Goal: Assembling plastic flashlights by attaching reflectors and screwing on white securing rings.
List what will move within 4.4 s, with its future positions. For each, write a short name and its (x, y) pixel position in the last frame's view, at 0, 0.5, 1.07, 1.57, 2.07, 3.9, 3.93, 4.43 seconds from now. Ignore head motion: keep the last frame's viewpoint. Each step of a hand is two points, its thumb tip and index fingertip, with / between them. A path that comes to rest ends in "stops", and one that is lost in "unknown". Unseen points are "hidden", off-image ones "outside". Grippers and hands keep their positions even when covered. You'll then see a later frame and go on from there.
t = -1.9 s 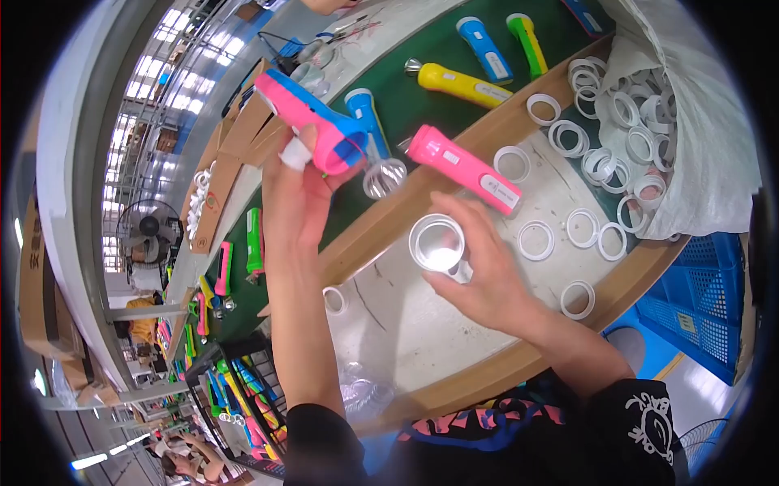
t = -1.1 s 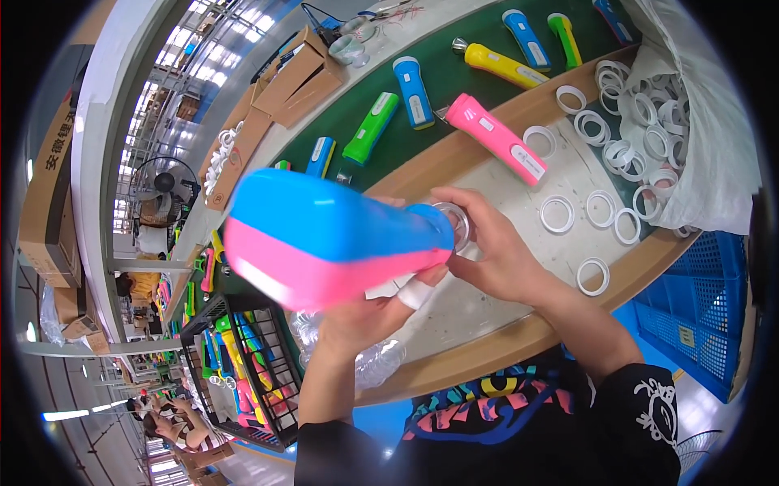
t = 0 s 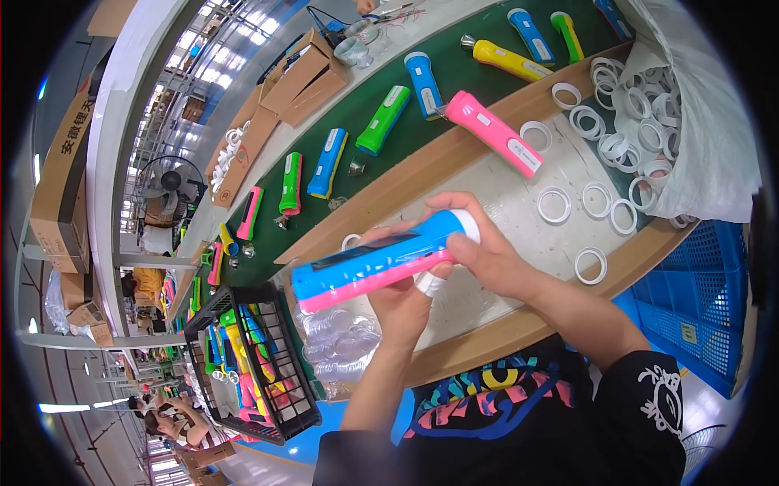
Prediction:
blue and pink flashlight: (380, 261) (416, 362) (443, 264) (450, 272) (465, 299) (479, 202) (483, 203) (485, 301)
white securing ring: (466, 226) (479, 350) (482, 232) (486, 230) (473, 248) (492, 154) (493, 151) (505, 231)
left hand: (453, 266)/(389, 222) (406, 386)/(407, 318) (409, 310)/(439, 272) (432, 307)/(434, 259) (474, 338)/(467, 307) (499, 257)/(466, 215) (504, 260)/(471, 219) (484, 359)/(519, 338)
right hand: (447, 235)/(430, 205) (453, 356)/(428, 322) (470, 204)/(452, 230) (474, 192)/(455, 216) (474, 240)/(458, 222) (496, 135)/(478, 131) (497, 134)/(476, 131) (519, 220)/(489, 208)

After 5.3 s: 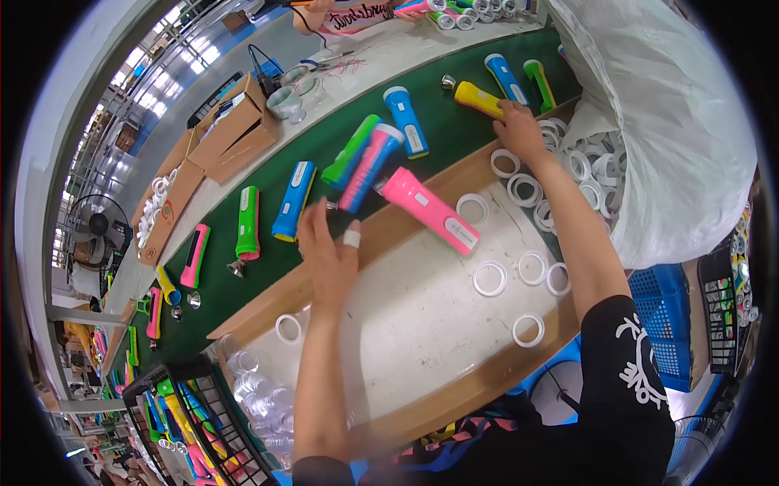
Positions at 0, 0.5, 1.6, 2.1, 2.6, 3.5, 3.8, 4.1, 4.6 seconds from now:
blue and pink flashlight: (369, 170) (391, 171) stops
yellow and pink flashlight: (482, 101) (452, 118) (370, 351) (370, 351) (370, 351) (342, 414) (321, 423) (355, 445) (357, 432)
white securing ring: (388, 132) (407, 142) stops
white securing ring: (489, 278) (489, 278) (354, 368) (320, 373) (333, 362) (383, 345) (378, 372) (404, 443) (395, 411)
white securing ring: (288, 329) (288, 329) (308, 365) (380, 407) stops
clear round lens: hidden hidden hidden (259, 366) (310, 344) (386, 332) (383, 356) hidden hidden
left hand: (358, 227)/(328, 199) (346, 228)/(338, 205) (338, 369)/(306, 345) (260, 366)/(254, 351) (313, 347)/(308, 330) (345, 457)/(354, 442) (310, 453)/(298, 420) (339, 464)/(335, 419) (351, 441)/(344, 408)
right hand: (497, 122)/(500, 104) (458, 150)/(464, 122) (369, 375)/(347, 334) (337, 381)/(317, 344) (350, 372)/(331, 324) (389, 358)/(384, 299) (394, 377)/(376, 341) (404, 460)/(362, 408) (388, 375)/(361, 364)

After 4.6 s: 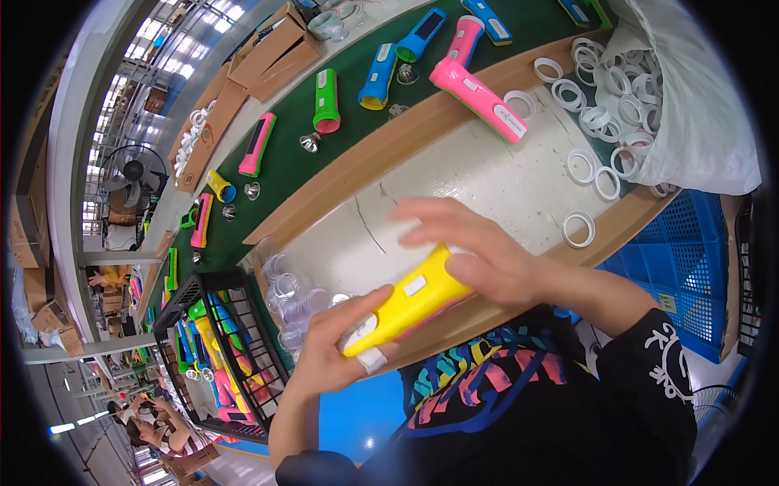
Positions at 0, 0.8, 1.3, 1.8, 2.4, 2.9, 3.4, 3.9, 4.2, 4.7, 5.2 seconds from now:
yellow and pink flashlight: (408, 301) (431, 279) (448, 278) (454, 287) (432, 275) (459, 309) (319, 174) (331, 114) stops
pink and green flashlight: (478, 98) (478, 98) (478, 98) (478, 98) (478, 98) (478, 98) (478, 98) (478, 98) (478, 98) (483, 97) (444, 250)
white securing ring: (460, 253) (477, 240) (451, 217) (467, 236) (433, 213) (461, 243) (310, 129) (297, 113) stops
white securing ring: (428, 299) (428, 299) (428, 299) (428, 299) (428, 299) (428, 299) (428, 297) (431, 253) (464, 231) (535, 185) (505, 196)
clear round lens: hidden hidden (450, 210) (467, 235) (432, 205) (457, 234) hidden hidden hidden hidden hidden
clear round lens: hidden hidden hidden hidden hidden hidden hidden (377, 311) (416, 263) (529, 189) (499, 199)
left hand: (393, 335)/(392, 282) (419, 312)/(411, 258) (450, 311)/(453, 277) (474, 333)/(468, 301) (410, 298)/(442, 274) (457, 353)/(469, 308) (342, 201)/(321, 191) (366, 321)/(375, 301) (410, 249)/(413, 243) (488, 91)/(476, 86) (445, 284)/(435, 222)
right hand: (448, 225)/(416, 226) (462, 198)/(433, 222) (457, 209)/(433, 196) (466, 243)/(460, 233) (464, 198)/(441, 199) (476, 234)/(445, 217) (431, 284)/(426, 246) (437, 280)/(415, 231) (480, 202)/(445, 206) (551, 165)/(524, 177) (521, 171)/(486, 188)

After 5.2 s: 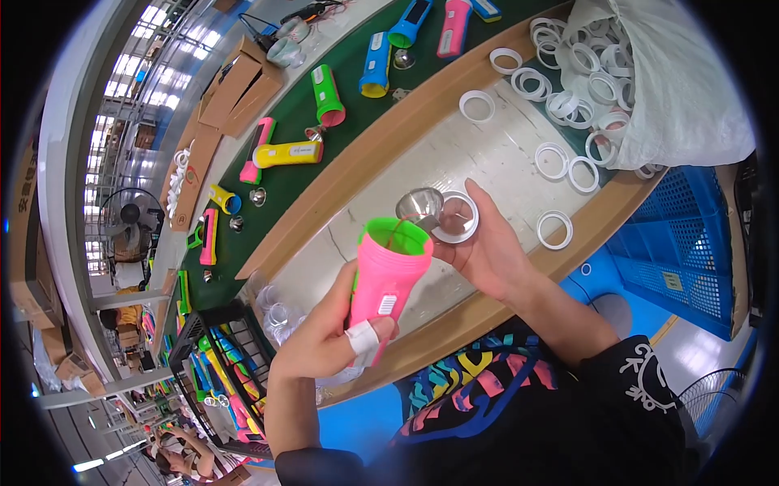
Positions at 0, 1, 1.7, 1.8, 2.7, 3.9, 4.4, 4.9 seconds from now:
pink and green flashlight: (383, 289) (409, 284) (407, 327) (395, 344) (401, 291) (409, 283) (433, 326) (397, 283)
white securing ring: (454, 216) (433, 238) (461, 316) (458, 307) (431, 242) (408, 226) (420, 271) (388, 217)
clear round lens: (454, 216) hidden hidden hidden hidden (405, 219) (414, 264) (403, 245)
left hand: (394, 319)/(385, 255) (370, 338)/(385, 281) (387, 347)/(387, 305) (395, 362)/(397, 313) (389, 312)/(389, 273) (420, 321)/(395, 271) (439, 366)/(451, 325) (374, 297)/(414, 275)
right hand: (475, 183)/(439, 208) (444, 227)/(404, 229) (436, 284)/(396, 274) (450, 330)/(400, 327) (421, 214)/(396, 226) (420, 218)/(391, 207) (434, 272)/(429, 265) (420, 199)/(400, 208)

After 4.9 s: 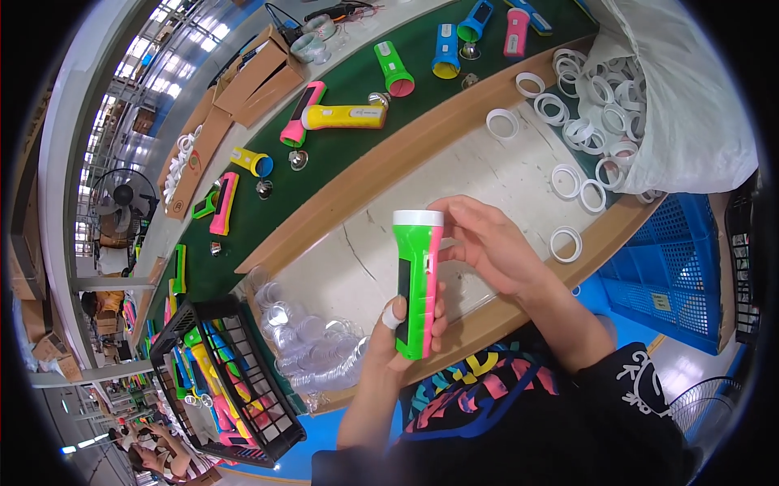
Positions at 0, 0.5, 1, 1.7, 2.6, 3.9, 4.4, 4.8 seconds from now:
pink and green flashlight: (416, 286) (440, 292) (435, 276) (395, 114) stops
white securing ring: (417, 219) (439, 231) (443, 224) (438, 96) stops
white securing ring: (502, 124) (502, 124) (502, 124) (502, 124) (502, 124) (502, 124) (503, 149) (479, 136)
bunch of clear plastic lenses: (323, 352) (323, 352) (323, 352) (323, 352) (321, 365) (390, 181) (365, 188) (365, 188)
clear round lens: (447, 242) (436, 225) (444, 220) hidden hidden hidden hidden hidden
left hand: (397, 297)/(433, 279) (462, 346)/(465, 309) (455, 315)/(438, 287) (261, 284)/(245, 259) (343, 387)/(304, 345) (353, 225)/(339, 188) (418, 199)/(428, 173) (463, 128)/(459, 117)
right hand: (456, 203)/(433, 210) (434, 228)/(421, 218) (440, 224)/(442, 214) (515, 158)/(504, 133) (368, 377)/(322, 343) (445, 190)/(417, 147) (500, 169)/(504, 160) (476, 173)/(478, 110)

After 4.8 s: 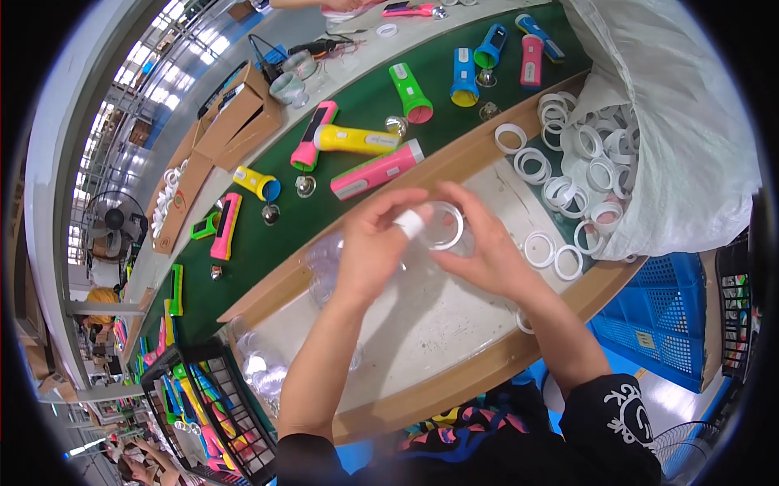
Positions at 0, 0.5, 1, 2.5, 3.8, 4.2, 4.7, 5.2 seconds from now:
green and blue flashlight: (491, 46) (491, 46) (436, 84) (328, 188) (413, 317) (385, 440) (407, 343) (453, 388)
white securing ring: (439, 225) (495, 182) (501, 180) (415, 274) (470, 306) (457, 304) (441, 301) (476, 358)
clear round lens: (431, 226) (480, 205) (489, 197) (414, 270) hidden hidden (441, 287) (478, 333)
left hand: (426, 210)/(424, 194) (488, 69)/(490, 49) (424, 126)/(437, 107) (369, 294)/(314, 215) (362, 345)/(391, 318) (385, 449)/(410, 402) (393, 380)/(399, 334) (456, 429)/(459, 382)
right hand: (440, 253)/(444, 187) (466, 240)/(482, 172) (470, 226)/(493, 169) (420, 301)/(409, 250) (446, 257)/(418, 275) (439, 457)/(415, 434) (461, 270)/(421, 259) (496, 340)/(477, 331)

